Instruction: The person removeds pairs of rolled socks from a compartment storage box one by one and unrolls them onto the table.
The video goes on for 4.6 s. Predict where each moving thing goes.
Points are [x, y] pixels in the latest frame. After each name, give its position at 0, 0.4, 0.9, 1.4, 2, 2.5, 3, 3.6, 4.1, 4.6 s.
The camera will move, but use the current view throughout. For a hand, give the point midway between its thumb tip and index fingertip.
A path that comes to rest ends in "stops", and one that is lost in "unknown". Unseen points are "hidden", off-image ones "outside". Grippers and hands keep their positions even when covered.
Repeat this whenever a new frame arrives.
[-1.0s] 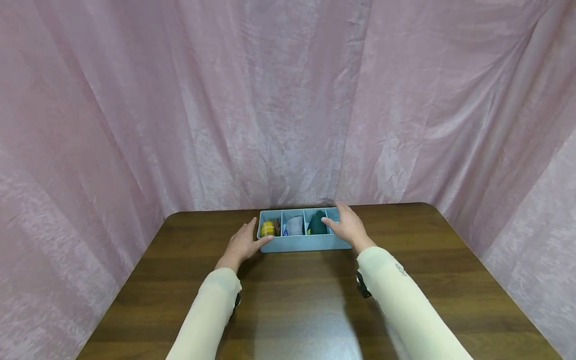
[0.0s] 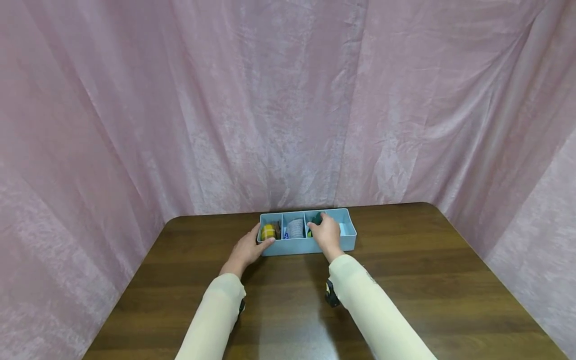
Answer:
dark green sock with yellow marks: [315, 222] [318, 219] [315, 220] [313, 220] [312, 218] [312, 218] [311, 217] [314, 215] [316, 211] [308, 210]
right hand: [311, 217] [309, 228] [312, 229] [310, 230] [309, 230] [312, 224] [313, 219] [318, 211] [322, 206] [314, 205]

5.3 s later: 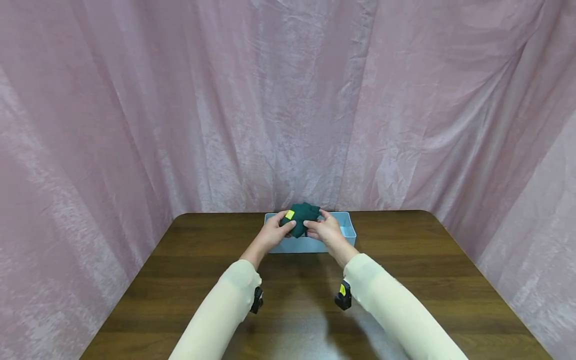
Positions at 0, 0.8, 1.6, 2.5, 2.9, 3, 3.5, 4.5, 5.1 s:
dark green sock with yellow marks: [301, 219] [308, 241] [310, 261] [313, 286] [312, 289] [312, 291] [313, 298] stops
left hand: [292, 216] [299, 241] [302, 262] [303, 293] [301, 296] [301, 297] [301, 298] [296, 295] [300, 301]
right hand: [309, 214] [309, 237] [312, 257] [316, 284] [314, 285] [313, 285] [316, 282] [316, 275] [317, 269]

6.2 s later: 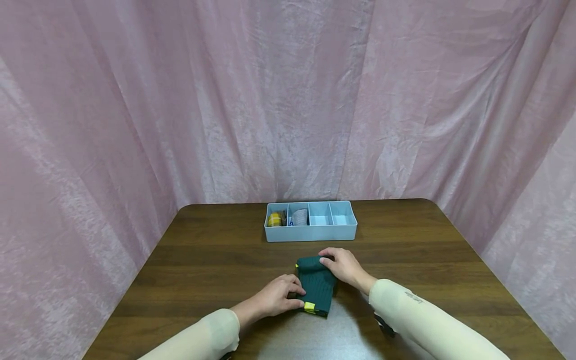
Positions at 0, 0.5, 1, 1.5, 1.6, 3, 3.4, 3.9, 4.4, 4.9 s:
right hand: [317, 256] [319, 253] [316, 258] [319, 250] [318, 251] [320, 245] [317, 250] [316, 248] [318, 251] [320, 253]

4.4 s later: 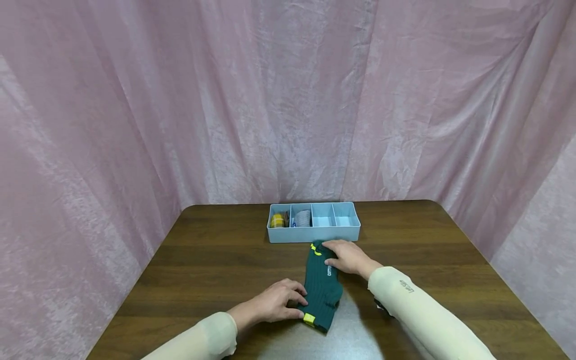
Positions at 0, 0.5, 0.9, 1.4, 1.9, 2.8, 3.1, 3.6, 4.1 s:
left hand: [303, 309] [307, 303] [303, 304] [288, 290] [297, 296] [282, 267] [281, 263] [292, 275] [297, 267]
right hand: [321, 251] [322, 254] [332, 259] [348, 272] [346, 266] [354, 289] [349, 292] [346, 296] [343, 308]

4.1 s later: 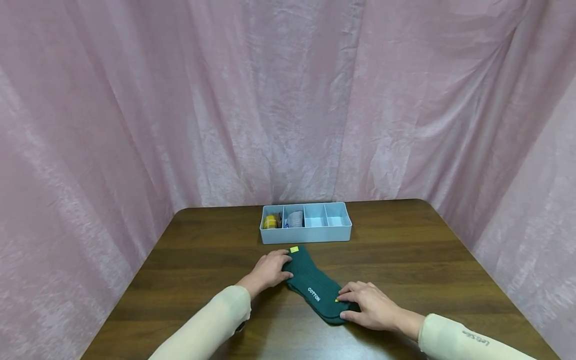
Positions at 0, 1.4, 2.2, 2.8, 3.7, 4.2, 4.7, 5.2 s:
dark green sock with yellow marks: [312, 285] [330, 288] [346, 289] [347, 287] [344, 284] [322, 281] [308, 286] [311, 288]
dark green sock with yellow marks: hidden hidden [358, 299] [359, 285] [359, 285] [359, 285] [359, 285] [350, 278]
left hand: [290, 267] [312, 268] [329, 266] [324, 259] [324, 255] [306, 252] [294, 256] [296, 267]
right hand: [335, 306] [340, 311] [356, 313] [369, 312] [365, 310] [338, 309] [323, 305] [325, 314]

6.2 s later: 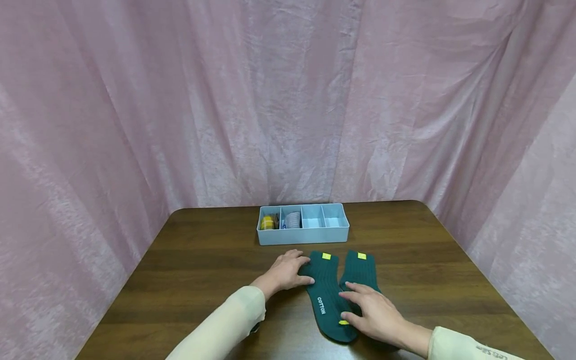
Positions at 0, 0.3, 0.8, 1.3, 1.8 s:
dark green sock with yellow marks: [361, 277] [365, 306] stops
left hand: [309, 269] [296, 258] [273, 231] [262, 221] [261, 221]
right hand: [337, 303] [331, 273] [315, 234] [292, 214] [287, 213]

